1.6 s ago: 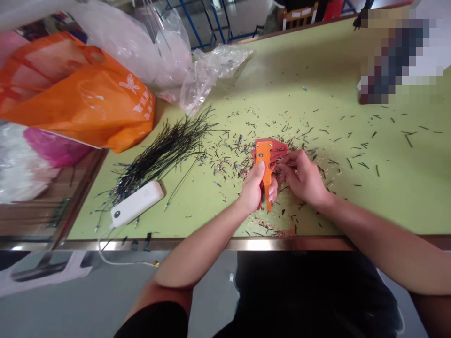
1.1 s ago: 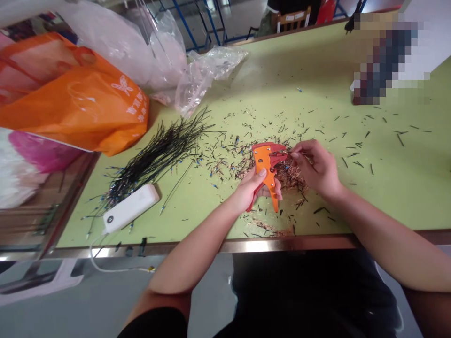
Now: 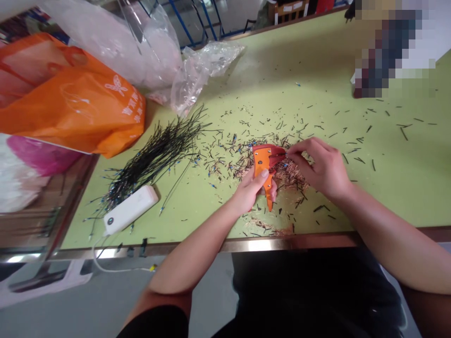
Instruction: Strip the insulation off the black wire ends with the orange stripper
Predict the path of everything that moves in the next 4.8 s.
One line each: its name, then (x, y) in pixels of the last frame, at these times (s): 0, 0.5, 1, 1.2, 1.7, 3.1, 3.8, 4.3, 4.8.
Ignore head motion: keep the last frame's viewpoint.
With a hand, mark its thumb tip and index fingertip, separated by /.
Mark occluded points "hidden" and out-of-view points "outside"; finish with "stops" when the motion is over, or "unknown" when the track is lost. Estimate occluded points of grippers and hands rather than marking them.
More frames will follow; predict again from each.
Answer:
short black wire: (284, 154) (284, 154) (285, 152) (286, 154) (287, 155) (276, 159) (273, 166) stops
left hand: (269, 169)/(270, 177) (267, 166)/(269, 178) (270, 170)/(272, 176) (271, 169)/(273, 177) (273, 169)/(271, 178) (257, 167)/(272, 175) (261, 167)/(273, 179) (270, 175)/(271, 187) (282, 180)/(270, 183)
right hand: (293, 153)/(287, 156) (292, 154)/(288, 156) (293, 154)/(289, 157) (293, 153)/(289, 157) (294, 152)/(290, 156) (278, 161)/(275, 162) (277, 165)/(272, 170) (276, 167)/(270, 172) (276, 166)/(269, 169)

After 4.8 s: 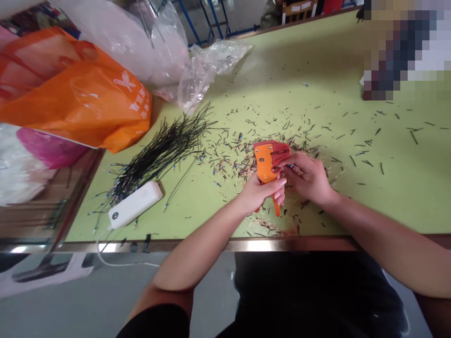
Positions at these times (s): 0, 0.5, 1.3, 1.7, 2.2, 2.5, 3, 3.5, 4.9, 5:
orange wire stripper: (266, 165) (266, 163) (260, 160) (265, 163) (259, 158) (265, 162) (237, 146) (261, 163) (278, 153) (278, 148)
short black wire: (281, 166) (281, 164) (285, 153) (292, 148) (292, 151) hidden hidden hidden hidden hidden
left hand: (289, 180)/(276, 183) (290, 176)/(275, 184) (272, 177)/(272, 171) (276, 182)/(276, 178) (266, 173)/(270, 171) (261, 171)/(261, 160) (249, 157)/(258, 150) (276, 180)/(282, 160) (258, 164)/(255, 133) (247, 164)/(239, 130)
right hand: (282, 166)/(276, 169) (282, 164)/(277, 166) (291, 156)/(287, 153) (299, 152)/(292, 152) (296, 153)/(291, 154) (292, 156)/(287, 156) (286, 163)/(282, 163) (269, 179)/(265, 171) (297, 154)/(290, 138) (297, 153)/(292, 137)

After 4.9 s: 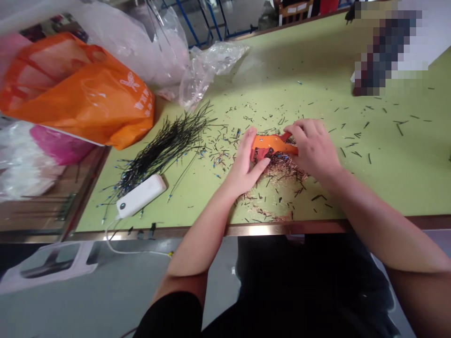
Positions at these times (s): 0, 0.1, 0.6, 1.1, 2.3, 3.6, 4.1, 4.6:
orange wire stripper: (273, 146) (274, 142) (274, 145) (276, 148) (290, 125) (288, 128) (288, 128) (296, 119)
long black wire: (183, 174) (183, 174) (183, 174) (183, 174) (183, 174) (187, 145) (175, 127) (149, 89)
left hand: (254, 155)/(252, 127) (244, 154)/(236, 123) (272, 168)/(272, 139) (279, 171)/(280, 141) (262, 152)/(264, 146) (197, 143)/(195, 141) unknown
right hand: (292, 147)/(284, 132) (291, 146)/(286, 131) (290, 146)/(286, 135) (288, 149)/(286, 138) (284, 148)/(283, 155) (291, 142)/(298, 131) (291, 141)/(297, 130) (289, 136)/(295, 128)

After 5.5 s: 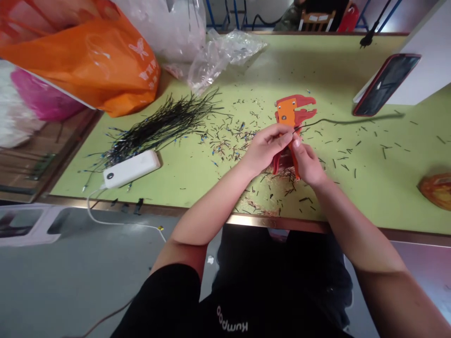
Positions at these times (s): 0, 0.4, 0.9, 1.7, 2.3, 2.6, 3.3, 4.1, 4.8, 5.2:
orange wire stripper: (289, 124) (285, 118) (236, 104) (300, 138) (284, 138) (262, 125) (271, 136) (276, 143) stops
long black wire: (342, 122) (324, 146) (363, 141) (321, 147) (324, 139) (325, 144) (319, 168) (328, 164) (328, 167) (329, 167)
left hand: (293, 132)/(299, 137) (287, 136)/(293, 135) (243, 107)/(235, 78) (285, 151)/(299, 117) (292, 155)/(288, 154) (277, 135)/(275, 141) (287, 140)/(274, 156) (282, 154)/(280, 159) (285, 155)/(278, 163) (286, 154)/(273, 164)
right hand: (293, 136)/(273, 148) (301, 139)/(293, 123) (430, 109)/(386, 112) (316, 134)/(303, 130) (322, 126)/(303, 128) (321, 127)/(311, 126) (314, 134)/(304, 122) (306, 138)/(298, 139) stops

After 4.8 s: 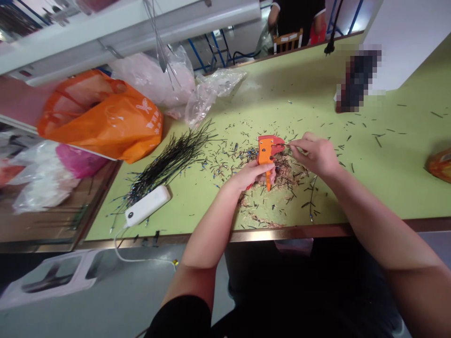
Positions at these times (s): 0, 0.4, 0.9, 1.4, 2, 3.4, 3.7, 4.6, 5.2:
orange wire stripper: (266, 157) (266, 156) (267, 155) (234, 142) (263, 154) (266, 157) (268, 159) (261, 151) (266, 155)
long black wire: (315, 169) (316, 169) (315, 169) (324, 161) (308, 169) (303, 176) (304, 175) (314, 171) (315, 171)
left hand: (276, 165)/(273, 174) (276, 164)/(268, 175) (283, 159)/(270, 174) (245, 140)/(247, 152) (268, 157)/(272, 168) (280, 163)/(274, 176) (284, 165)/(277, 178) (272, 159)/(271, 167) (273, 164)/(272, 169)
right hand: (292, 147)/(286, 149) (292, 147)/(286, 149) (294, 144)/(289, 151) (308, 129)/(303, 136) (288, 147)/(281, 150) (281, 157)/(277, 160) (282, 156)/(278, 160) (293, 144)/(287, 148) (292, 144)/(287, 148)

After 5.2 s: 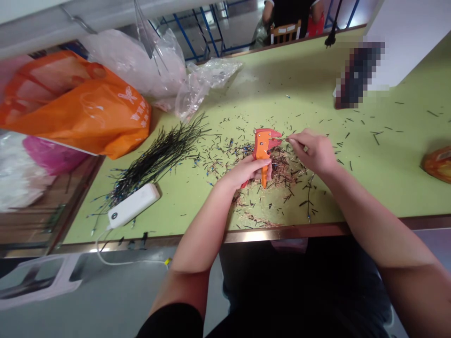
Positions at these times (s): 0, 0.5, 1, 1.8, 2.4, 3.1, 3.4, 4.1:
orange wire stripper: (263, 152) (264, 154) (266, 152) (259, 149) (265, 153) (265, 150) (237, 141) (259, 149)
long black wire: (314, 169) (312, 170) (313, 169) (312, 167) (312, 169) (309, 166) (320, 159) (296, 171)
left hand: (271, 161)/(269, 166) (279, 164)/(268, 174) (283, 160)/(267, 173) (268, 157)/(271, 163) (280, 162)/(272, 169) (274, 157)/(276, 165) (242, 141)/(242, 149) (263, 155)/(270, 164)
right hand: (291, 141)/(285, 144) (290, 143)/(284, 147) (290, 140)/(287, 150) (294, 137)/(288, 142) (291, 139)/(287, 147) (292, 135)/(288, 146) (314, 121)/(307, 129) (281, 147)/(276, 152)

